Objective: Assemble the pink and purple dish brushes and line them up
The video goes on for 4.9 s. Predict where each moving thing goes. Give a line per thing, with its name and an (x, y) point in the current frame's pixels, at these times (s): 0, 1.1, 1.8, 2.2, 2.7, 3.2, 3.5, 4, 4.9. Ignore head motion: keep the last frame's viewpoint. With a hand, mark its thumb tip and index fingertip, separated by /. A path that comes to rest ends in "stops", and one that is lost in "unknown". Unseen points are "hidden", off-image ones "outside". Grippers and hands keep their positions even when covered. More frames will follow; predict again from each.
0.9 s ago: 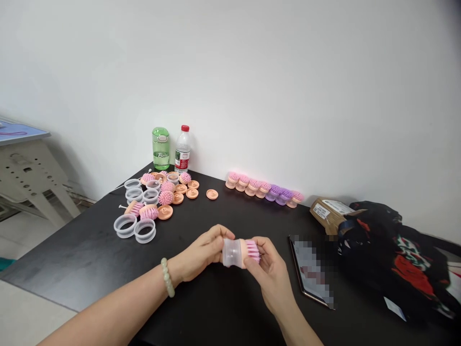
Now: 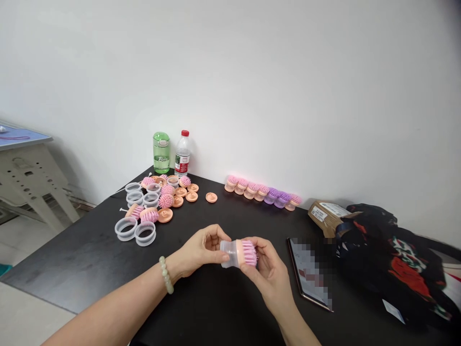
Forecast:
pink brush head: (246, 254) (190, 207) (220, 239) (221, 238) (220, 240) (220, 241) (223, 247) (218, 238) (223, 243)
clear plastic brush body: (228, 254) (202, 214) (233, 244) (234, 245) (233, 248) (231, 249) (236, 255) (232, 244) hidden
peach round cap: (211, 197) (210, 202) (244, 248) (246, 250) (246, 252) (244, 253) (247, 258) (239, 247) hidden
left hand: (233, 258)/(228, 244) (205, 212)/(193, 203) (234, 254)/(223, 236) (235, 258)/(223, 236) (234, 259)/(223, 240) (235, 256)/(222, 245) (236, 278)/(227, 243) (233, 255)/(221, 234) (226, 256)/(226, 231)
right hand: (242, 261)/(245, 244) (210, 205)/(210, 193) (230, 261)/(238, 235) (227, 263)/(240, 242) (232, 269)/(240, 239) (232, 269)/(240, 242) (235, 251)/(238, 260) (230, 256)/(234, 229) (219, 265)/(221, 242)

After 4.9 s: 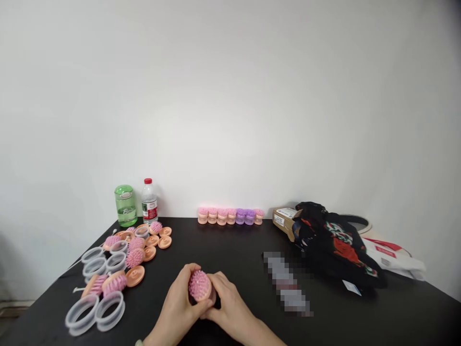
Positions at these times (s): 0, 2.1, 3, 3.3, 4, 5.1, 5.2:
pink brush head: (200, 284) (263, 220) stops
pink brush head: (114, 283) (114, 283) (114, 283) (114, 283) (123, 286) (213, 290) (213, 290)
clear plastic brush body: (109, 310) (109, 310) (109, 310) (111, 316) (175, 303) stops
clear plastic brush body: (82, 314) hidden hidden (85, 322) (162, 282) stops
left hand: (208, 299)/(203, 270) (186, 302)/(207, 273) (112, 284)/(103, 276) (101, 336)/(96, 308) (113, 292)/(129, 281) (171, 314)/(165, 294) (172, 316)/(172, 289)
right hand: (204, 314)/(200, 285) (264, 226)/(266, 223) (204, 313)/(196, 299) (203, 314)/(196, 299) (206, 320)/(196, 301) (214, 288)/(210, 278) (213, 290)/(210, 283)

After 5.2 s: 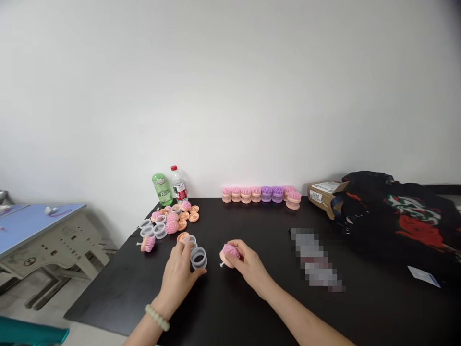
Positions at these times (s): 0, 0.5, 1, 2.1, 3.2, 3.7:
pink brush head: (230, 255) (239, 240) (235, 246) (241, 249) (241, 252) (238, 260)
clear plastic brush body: (198, 259) (224, 245) (220, 249) (220, 245) (220, 246) (219, 255)
left hand: (198, 268)/(196, 250) (227, 255)/(231, 237) (226, 250)/(226, 238) (224, 249)/(226, 240) (225, 242)/(226, 249) (226, 241)/(227, 257)
right hand: (226, 253)/(227, 249) (237, 241)/(238, 229) (231, 253)/(232, 233) (234, 251)/(234, 236) (231, 256)/(231, 240) (233, 260)/(226, 249)

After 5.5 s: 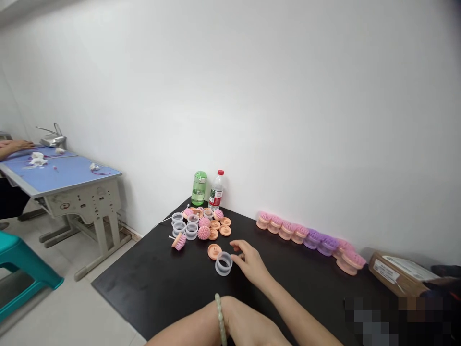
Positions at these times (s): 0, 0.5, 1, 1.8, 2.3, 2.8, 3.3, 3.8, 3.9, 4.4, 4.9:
pink brush head: hidden hidden hidden (298, 279) (298, 279) (295, 283) (296, 289) (289, 298) (292, 290) (287, 277) (289, 284)
clear plastic brush body: hidden hidden hidden (306, 289) (305, 288) (302, 291) (305, 297) (293, 304) (297, 302) (292, 282) (296, 293)
peach round cap: (214, 251) (214, 251) (219, 241) (309, 297) (300, 294) (300, 295) (303, 301) (301, 309) (302, 307) (294, 286) (297, 298)
right hand: (234, 256)/(228, 247) (206, 237)/(204, 227) (218, 249)/(218, 240) (309, 306)/(309, 290) (299, 307)/(296, 276) (294, 308)/(294, 281) (292, 305)/(292, 294) (300, 311)/(288, 295) (295, 310)/(290, 293) (288, 309)/(291, 274) (283, 306)/(280, 277)

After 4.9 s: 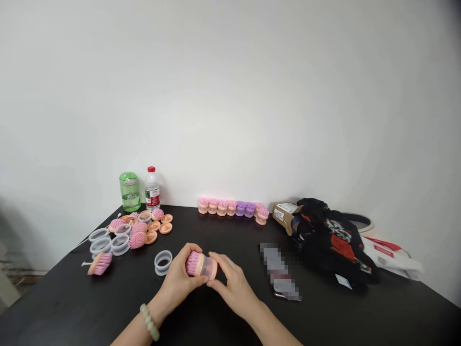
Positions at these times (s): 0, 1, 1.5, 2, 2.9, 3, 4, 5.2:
pink brush head: (194, 264) (214, 259) (250, 217) stops
clear plastic brush body: (207, 267) (211, 270) (249, 222) stops
peach round cap: (213, 269) (210, 275) (248, 226) stops
clear plastic brush body: (164, 262) (164, 262) (164, 262) (164, 262) (164, 262) (164, 262) hidden (194, 265)
pink brush head: (138, 239) (138, 239) (138, 239) (138, 239) (135, 235) (136, 233) (203, 272) (209, 264)
left hand: (208, 277)/(201, 254) (200, 284)/(210, 248) (197, 286)/(212, 253) (195, 287)/(213, 258) (137, 245)/(145, 235) (134, 246)/(143, 237) (190, 258)/(190, 244) (207, 278)/(207, 257)
right hand: (209, 280)/(207, 256) (214, 273)/(213, 256) (248, 219)/(252, 217) (253, 222)/(257, 221) (206, 277)/(205, 282) (206, 278)/(205, 282) (208, 279)/(199, 261) (209, 272)/(207, 255)

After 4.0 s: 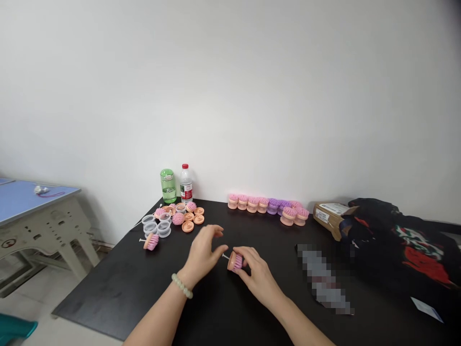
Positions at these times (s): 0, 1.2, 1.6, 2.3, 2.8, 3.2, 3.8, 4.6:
clear plastic brush body: hidden (227, 253) (227, 254) (227, 261) (232, 258) (232, 257) (231, 260) (232, 269)
pink brush head: (235, 261) (241, 255) (241, 257) (240, 261) (245, 256) (245, 256) (244, 258) (241, 261)
left hand: (223, 246)/(223, 233) (240, 266)/(239, 247) (239, 267)/(238, 251) (235, 245)/(235, 256) (234, 245)/(233, 253) (244, 268)/(239, 251) (246, 273)/(241, 256) (240, 277)/(241, 250)
right hand: (240, 268)/(231, 251) (241, 261)/(239, 245) (241, 264)/(239, 250) (242, 268)/(239, 249) (244, 256)/(247, 243) (244, 257)/(247, 245) (242, 257)/(245, 250) (241, 267)/(241, 247)

